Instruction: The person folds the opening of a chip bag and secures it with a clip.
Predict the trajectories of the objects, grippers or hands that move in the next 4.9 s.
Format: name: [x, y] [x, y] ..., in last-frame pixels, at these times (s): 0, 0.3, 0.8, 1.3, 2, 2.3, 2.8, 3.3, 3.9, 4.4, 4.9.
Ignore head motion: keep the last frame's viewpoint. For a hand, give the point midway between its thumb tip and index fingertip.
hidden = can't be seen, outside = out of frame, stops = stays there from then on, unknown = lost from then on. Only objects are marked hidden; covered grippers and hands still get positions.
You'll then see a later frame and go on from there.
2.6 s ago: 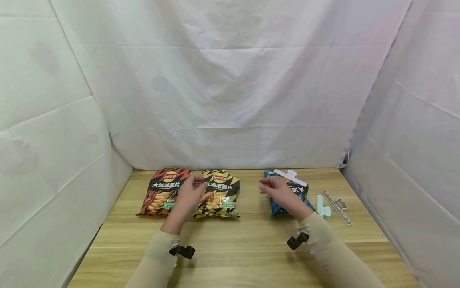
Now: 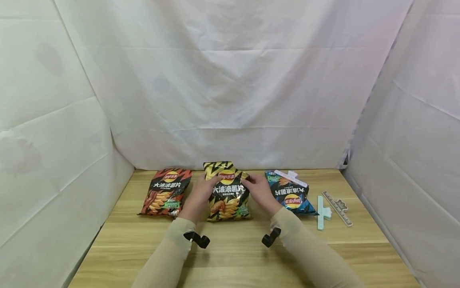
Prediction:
yellow and black chip bag: [228, 192] [231, 192] [237, 196] [239, 199] [239, 211] stops
left hand: [213, 175] [226, 177] [232, 183] [235, 184] [235, 203] [234, 199] [233, 188] [246, 192] stops
right hand: [244, 184] [247, 184] [255, 188] [259, 191] [258, 205] [258, 204] [261, 202] stops

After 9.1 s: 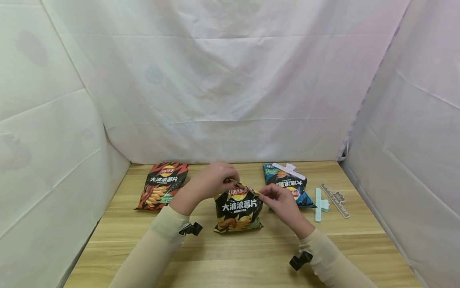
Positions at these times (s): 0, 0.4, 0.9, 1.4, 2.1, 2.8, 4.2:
mint green bag clip: [320, 204] [320, 204] [320, 204] [320, 204] [319, 204] [321, 205] [304, 184]
right hand: [260, 196] [274, 190] [315, 188] [331, 199] [327, 208] [329, 203] [308, 184]

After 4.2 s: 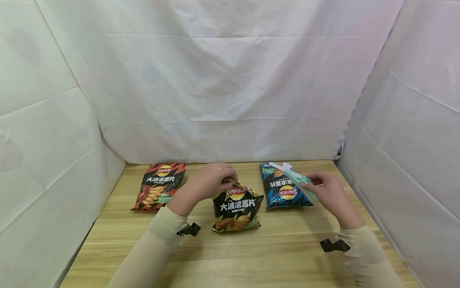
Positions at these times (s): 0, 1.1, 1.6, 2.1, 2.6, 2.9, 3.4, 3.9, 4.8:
mint green bag clip: [302, 183] [262, 190] [258, 191] [256, 190] [255, 190] [255, 189] [256, 189] [255, 189] [251, 187]
left hand: [236, 186] [236, 185] [236, 186] [237, 185] [237, 184] [233, 183] [223, 182] stops
right hand: [305, 182] [265, 190] [262, 189] [259, 190] [258, 188] [258, 188] [258, 188] [258, 188] [254, 187]

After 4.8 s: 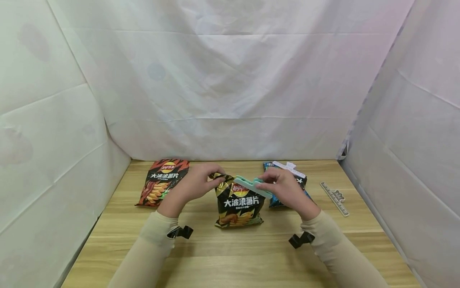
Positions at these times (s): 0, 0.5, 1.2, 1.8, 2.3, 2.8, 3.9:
yellow and black chip bag: [239, 202] [240, 201] [241, 201] [241, 201] [240, 200] [241, 200] [242, 168]
mint green bag clip: [254, 186] [250, 185] [250, 184] [250, 184] [250, 183] [251, 183] [251, 148]
left hand: [226, 180] [227, 180] [228, 179] [226, 186] [232, 210] [235, 212] [234, 181]
right hand: [257, 186] [252, 184] [252, 183] [252, 182] [252, 182] [252, 181] [252, 144]

